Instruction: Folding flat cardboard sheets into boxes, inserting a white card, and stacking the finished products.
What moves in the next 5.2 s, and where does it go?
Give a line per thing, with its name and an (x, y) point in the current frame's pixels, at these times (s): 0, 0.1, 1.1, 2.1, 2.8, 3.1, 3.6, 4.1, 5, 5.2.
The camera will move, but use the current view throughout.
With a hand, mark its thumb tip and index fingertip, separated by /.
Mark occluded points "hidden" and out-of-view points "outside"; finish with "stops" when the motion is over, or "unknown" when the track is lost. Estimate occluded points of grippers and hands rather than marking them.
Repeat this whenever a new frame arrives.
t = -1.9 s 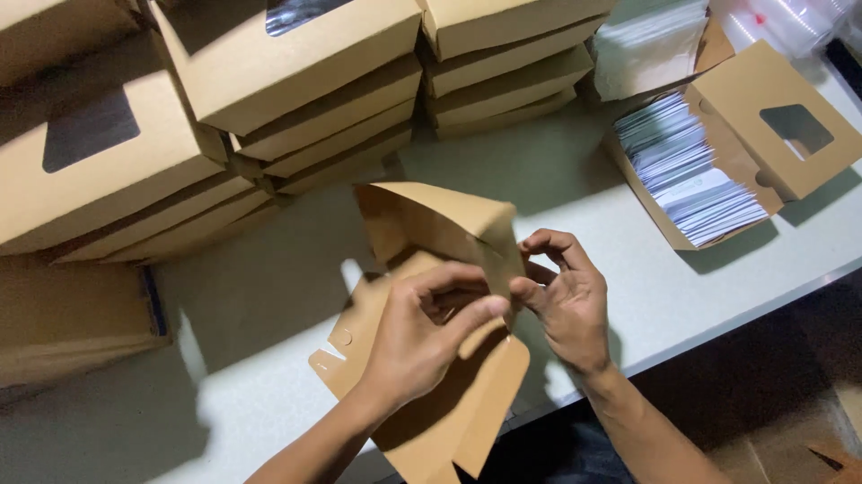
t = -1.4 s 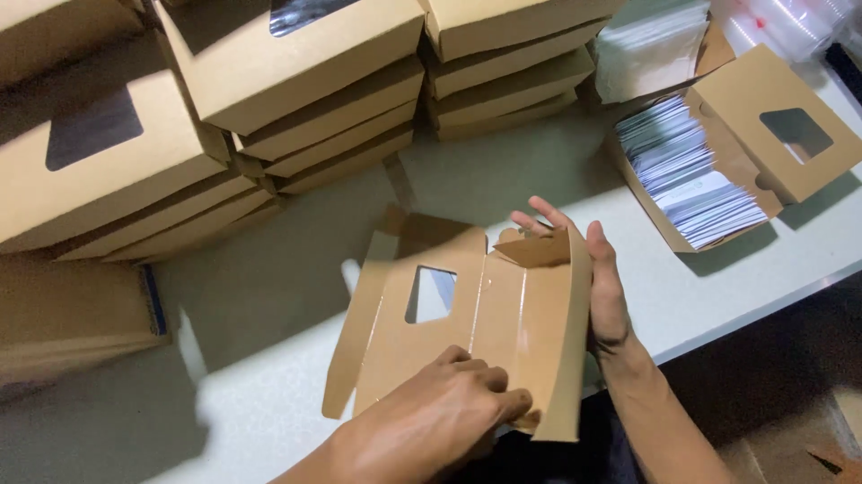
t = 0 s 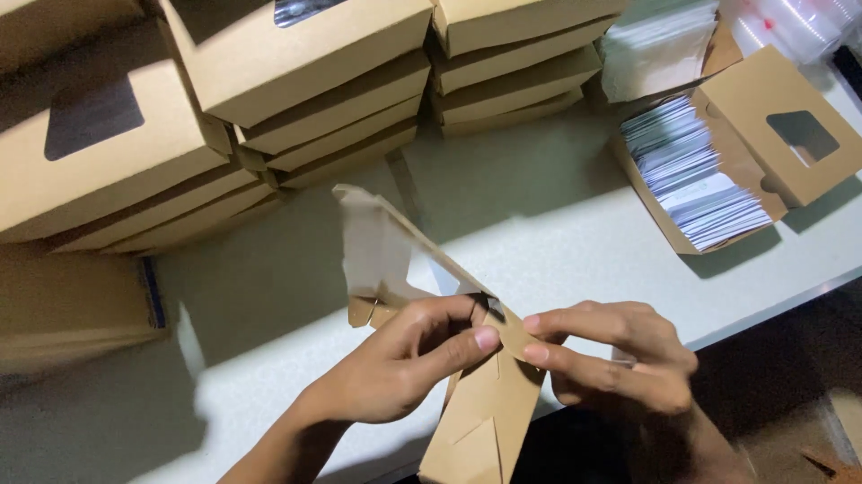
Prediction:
brown cardboard window box: (451, 336) (454, 337) (426, 303) (425, 316) (443, 308) (388, 285) (380, 282) (367, 290) stops
left hand: (492, 336)/(485, 361) (488, 328)/(481, 356) (471, 293)/(473, 325) (477, 308)/(479, 329) (495, 439)/(501, 415) (469, 363)/(452, 365) (510, 340)/(457, 324) (469, 295)/(452, 275) (473, 297)/(471, 268) (474, 298)/(473, 271)
right hand: (539, 366)/(532, 341) (530, 361)/(523, 341) (505, 347)/(508, 327) (508, 381)/(497, 354) (586, 302)/(559, 242) (526, 380)/(517, 269) (507, 280)/(509, 269) (503, 293)/(489, 272) (518, 298)/(496, 280) (512, 303)/(496, 282)

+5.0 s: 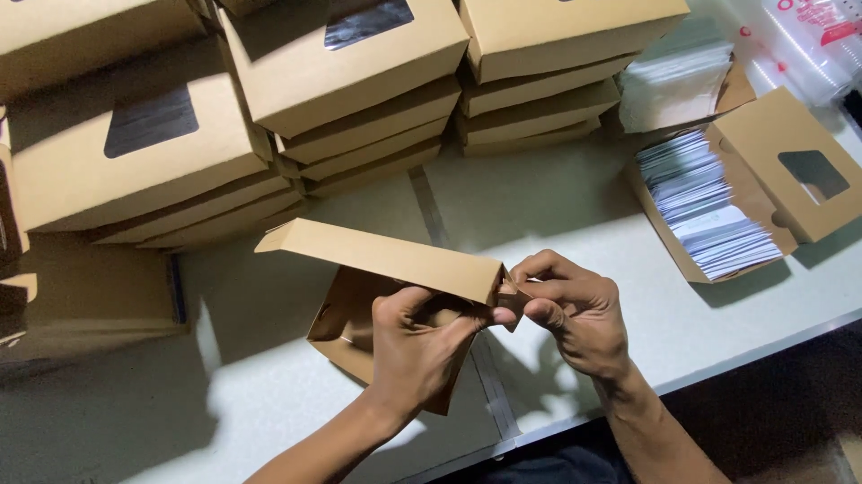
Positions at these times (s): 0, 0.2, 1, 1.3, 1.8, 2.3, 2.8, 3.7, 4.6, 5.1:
brown cardboard window box: (393, 302) (392, 297) (400, 290) (407, 293) (461, 275) (468, 287) (493, 279) (519, 258) (522, 254) (521, 249)
left hand: (492, 309)/(492, 280) (494, 310)/(494, 284) (503, 317)/(492, 286) (514, 330)/(506, 293) (435, 272)/(438, 258) (404, 234)/(395, 195) (407, 264)/(407, 244) (443, 282)/(442, 266) (463, 290)/(463, 262) (467, 299)/(467, 272)
right hand: (535, 312)/(513, 295) (529, 317)/(514, 297) (523, 297)/(527, 280) (515, 304)/(523, 283) (556, 269)/(569, 210) (587, 243)/(581, 193) (495, 312)/(479, 286) (480, 263)/(487, 250) (486, 276)/(488, 257) (490, 278)/(488, 256)

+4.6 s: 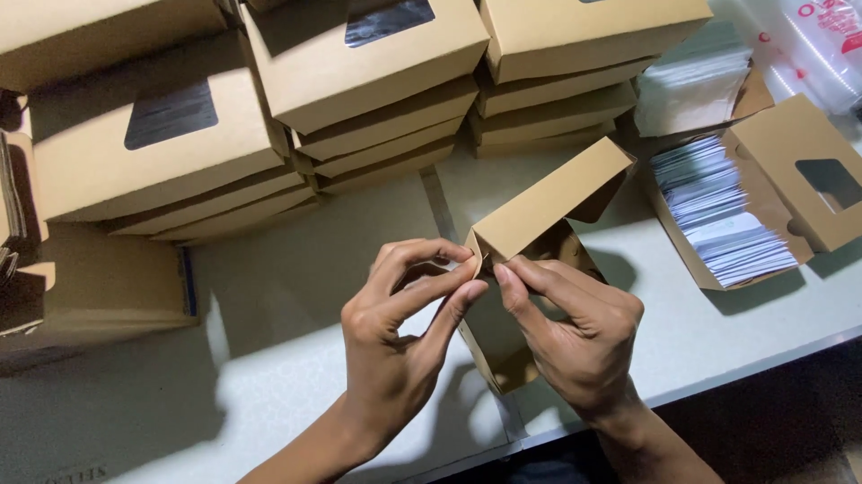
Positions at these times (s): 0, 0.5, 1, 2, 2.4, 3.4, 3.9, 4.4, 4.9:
brown cardboard window box: (539, 255) (537, 251) (550, 237) (521, 247) (514, 243) (480, 248) (484, 249) (489, 252) (493, 254)
white paper napkin: hidden hidden hidden hidden hidden (674, 76) (681, 93) (518, 315) (474, 296)
left hand: (479, 290)/(479, 262) (483, 299)/(483, 272) (485, 304)/(480, 259) (476, 282)/(462, 246) (432, 239)/(393, 182) (437, 258)/(428, 231) (440, 258)/(429, 232) (442, 261)/(429, 236) (433, 255)/(424, 231)
right hand: (501, 277)/(503, 258) (506, 279)/(503, 257) (502, 284)/(506, 259) (514, 296)/(492, 261) (655, 168)/(633, 159) (684, 94)/(669, 82) (706, 98)/(713, 72) (535, 293)/(502, 270) (513, 301)/(476, 285)

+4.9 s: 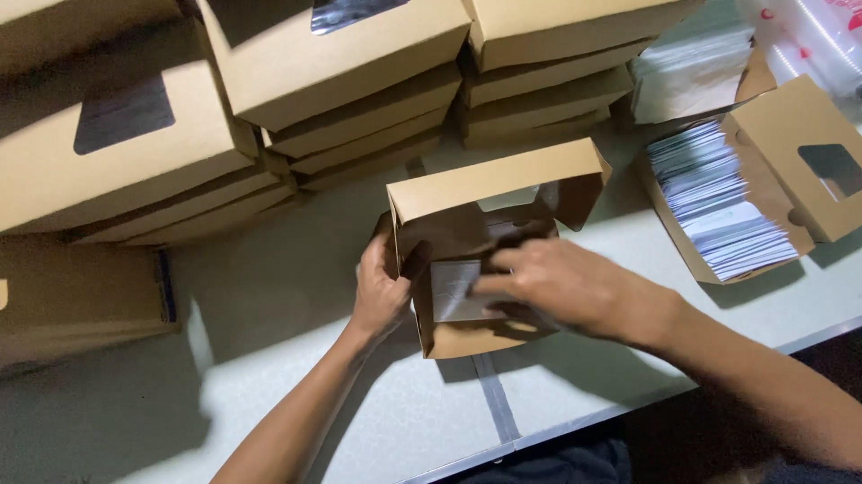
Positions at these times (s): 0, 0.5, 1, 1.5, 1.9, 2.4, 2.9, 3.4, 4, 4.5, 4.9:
brown cardboard window box: (488, 249) (472, 247) (446, 247) (451, 246) (448, 245) (468, 246) (477, 248) (493, 251) (498, 241) (494, 236) (493, 225)
white paper napkin: (469, 290) (481, 281) (491, 278) (491, 278) (491, 278) (491, 278) (491, 278) (491, 278) (491, 278) hidden hidden
small white card: hidden hidden hidden (746, 234) (772, 216) (502, 312) (502, 320) (502, 320) hidden hidden hidden
left hand: (425, 251)/(416, 225) (400, 274)/(415, 234) (393, 262)/(394, 233) (406, 253)/(406, 238) (398, 257)/(399, 236) (407, 268)/(417, 235) (428, 254)/(427, 228) (439, 280)/(412, 194) (422, 288)/(435, 214) (430, 283)/(434, 207) (423, 266)/(424, 200)
right hand: (509, 298)/(470, 282) (543, 306)/(522, 282) (734, 237)/(735, 218) (725, 245)/(730, 229) (750, 226)/(746, 210) (504, 323)/(490, 305) (528, 297)/(519, 281) (584, 351)/(590, 255) (578, 270)/(587, 284) (537, 273)/(568, 202) (541, 242)/(583, 187)

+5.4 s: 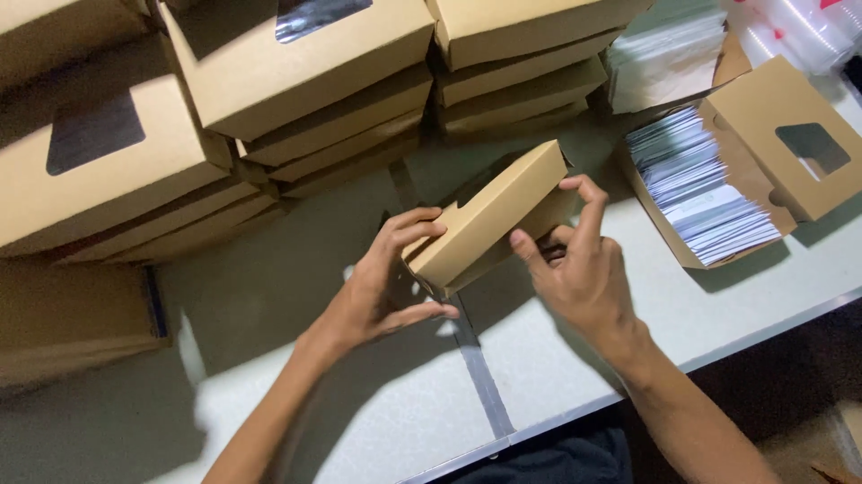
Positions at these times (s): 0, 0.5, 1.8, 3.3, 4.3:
brown cardboard window box: (488, 222) (478, 208) (481, 210) (483, 178) (463, 209)
left hand: (443, 305)/(438, 229) (431, 284)/(410, 224) (440, 274)/(445, 227) (421, 259)/(373, 196) (404, 262)/(398, 224)
right hand: (513, 233)/(565, 179) (564, 216)/(560, 178) (576, 217)/(557, 213) (542, 237)/(570, 171) (547, 237)/(531, 212)

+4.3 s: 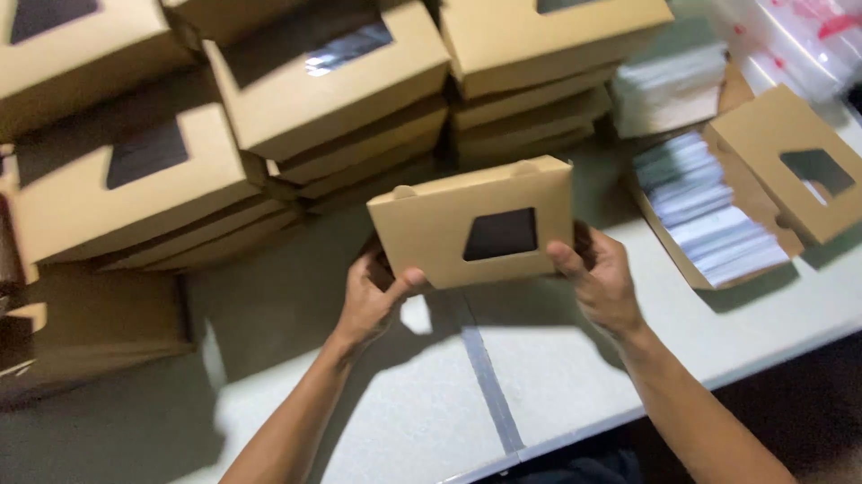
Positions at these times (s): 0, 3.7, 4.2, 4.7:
flat brown cardboard sheet with window: hidden hidden (132, 455) (435, 340)
right hand: (554, 253)/(540, 230) (506, 160)/(506, 155) (608, 185)/(533, 190) (534, 245)/(512, 231)

